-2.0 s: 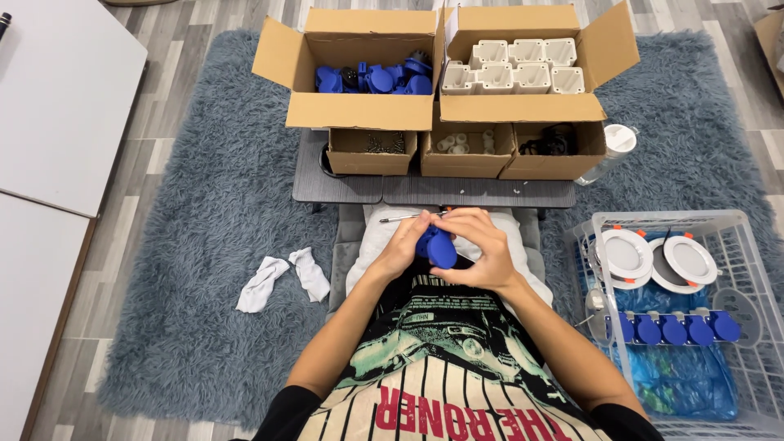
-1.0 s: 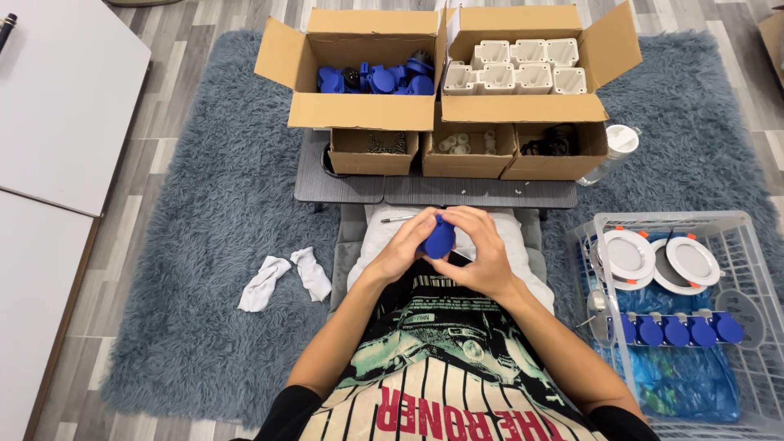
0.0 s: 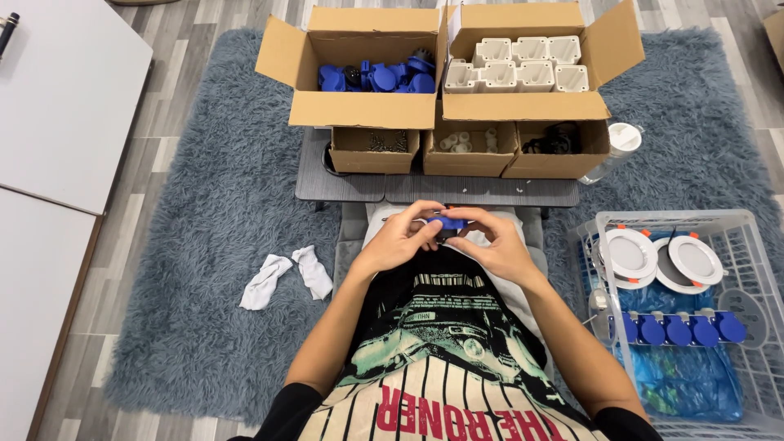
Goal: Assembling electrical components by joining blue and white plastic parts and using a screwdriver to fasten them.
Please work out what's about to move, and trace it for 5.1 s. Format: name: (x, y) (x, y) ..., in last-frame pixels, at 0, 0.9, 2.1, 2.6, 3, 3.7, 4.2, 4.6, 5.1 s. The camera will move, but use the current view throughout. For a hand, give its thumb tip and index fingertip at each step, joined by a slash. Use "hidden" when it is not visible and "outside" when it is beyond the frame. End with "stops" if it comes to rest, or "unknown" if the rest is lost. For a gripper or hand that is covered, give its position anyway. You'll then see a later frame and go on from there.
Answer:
blue socket insert with flip lid and black back: (446, 228) (443, 225) (438, 218) (437, 223) (431, 237) (401, 71) (400, 63) stops
left hand: (437, 226)/(443, 208) (440, 231)/(442, 206) (441, 238)/(441, 200) (435, 245)/(439, 210) (433, 229)/(438, 220) (418, 107)/(398, 75) (439, 171)/(440, 167) (436, 206)/(439, 198) (419, 196)/(417, 186)
right hand: (449, 241)/(447, 212) (455, 239)/(452, 222) (462, 221)/(456, 199) (465, 219)/(450, 210) (433, 263)/(430, 257) (430, 269)/(427, 263) (451, 261)/(445, 254) (595, 211)/(598, 204) (631, 242)/(646, 230)

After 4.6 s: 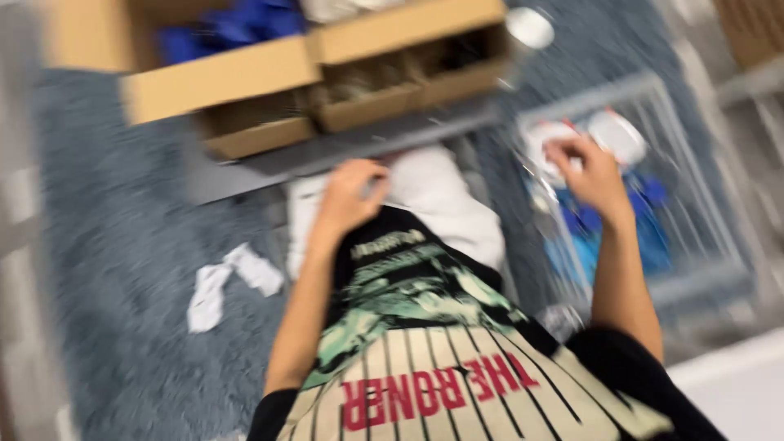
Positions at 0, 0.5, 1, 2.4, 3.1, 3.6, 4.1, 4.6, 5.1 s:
white socket housing with blue lid: (596, 265) (603, 258) (607, 253) (423, 204) (361, 163) (362, 166) (368, 166) stops
left hand: (384, 185)/(384, 176) (364, 177)/(360, 168) (418, 201)/(415, 197) (406, 231)/(396, 188) (376, 180)/(361, 149) (374, 171)/(369, 143) (375, 160)/(372, 147) (368, 161)/(374, 147) (380, 157)/(365, 152)
right hand: (548, 156)/(551, 149) (592, 178)/(606, 162) (593, 246)/(609, 242) (449, 194)/(446, 179) (424, 175)/(420, 155) (430, 173)/(425, 151) (400, 176)/(396, 148) (381, 178)/(383, 142) (381, 180)/(383, 144)

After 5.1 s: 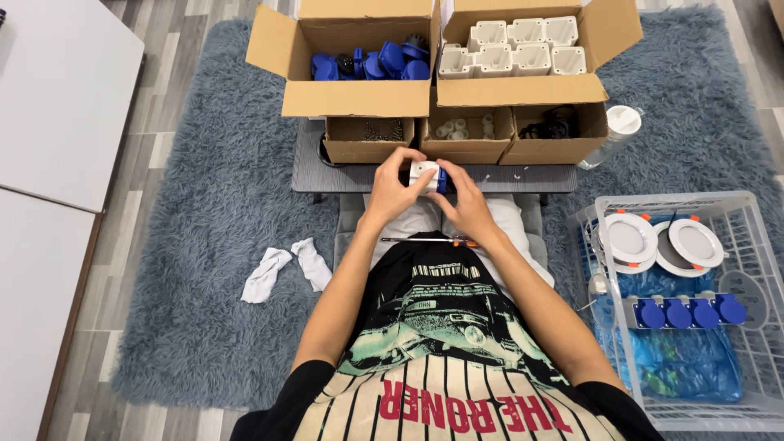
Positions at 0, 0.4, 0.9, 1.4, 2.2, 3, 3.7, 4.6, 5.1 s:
left hand: (433, 172)/(420, 165) (429, 171)/(419, 166) (420, 176)/(426, 164) (418, 182)/(428, 168) (457, 144)/(452, 142) (438, 190)/(431, 172) (440, 191)/(433, 176) stops
right hand: (428, 194)/(437, 161) (428, 195)/(437, 160) (427, 196)/(436, 162) (427, 198)/(435, 164) (424, 198)/(435, 167) (558, 178)/(571, 156) unknown

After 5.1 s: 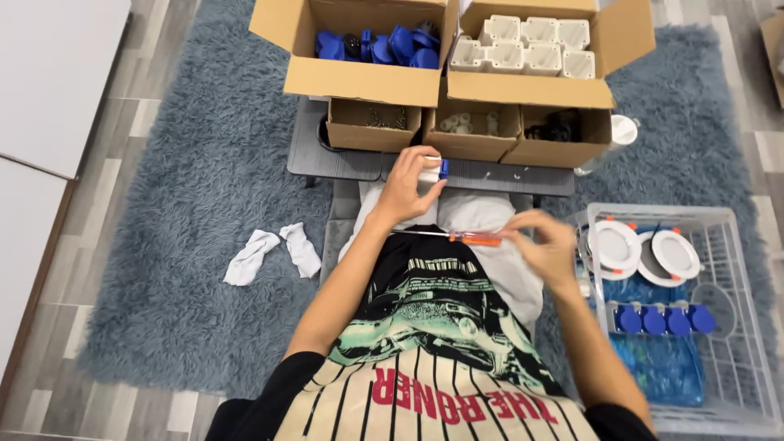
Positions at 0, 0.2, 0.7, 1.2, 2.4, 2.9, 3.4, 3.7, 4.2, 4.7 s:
orange-handled screwdriver: (445, 235) (445, 235) (452, 237) (511, 207) (509, 205) stops
right hand: (500, 235)/(509, 231) (480, 236)/(479, 235) (480, 244)/(479, 232) (555, 216)/(551, 208) (550, 209)/(547, 203) (547, 209)/(542, 202) (531, 214)/(536, 203) (547, 202)/(533, 202) (542, 204)/(533, 201) (532, 211)/(538, 197)

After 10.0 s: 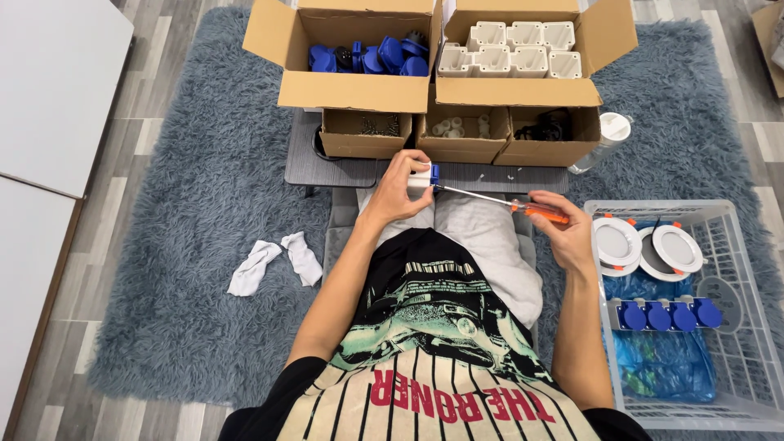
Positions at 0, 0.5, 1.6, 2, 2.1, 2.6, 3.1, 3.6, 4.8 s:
orange-handled screwdriver: (503, 203) (505, 204) (512, 189) (511, 186) (511, 187) (501, 196) (498, 195) (499, 197) (496, 201)
left hand: (433, 189)/(428, 170) (436, 190)/(428, 171) (412, 156)/(407, 150) (425, 194)/(429, 157) (424, 195)/(432, 157) (421, 197)/(432, 175) (433, 184)/(432, 177) (433, 183)/(431, 178) (432, 174)/(433, 171)
right hand: (530, 213)/(533, 201) (541, 208)/(539, 203) (555, 204)/(554, 195) (561, 199)/(556, 187) (563, 197)/(557, 188) (553, 199)/(548, 195) (545, 196)/(540, 193) (547, 198)/(540, 196) (523, 207)/(528, 192)

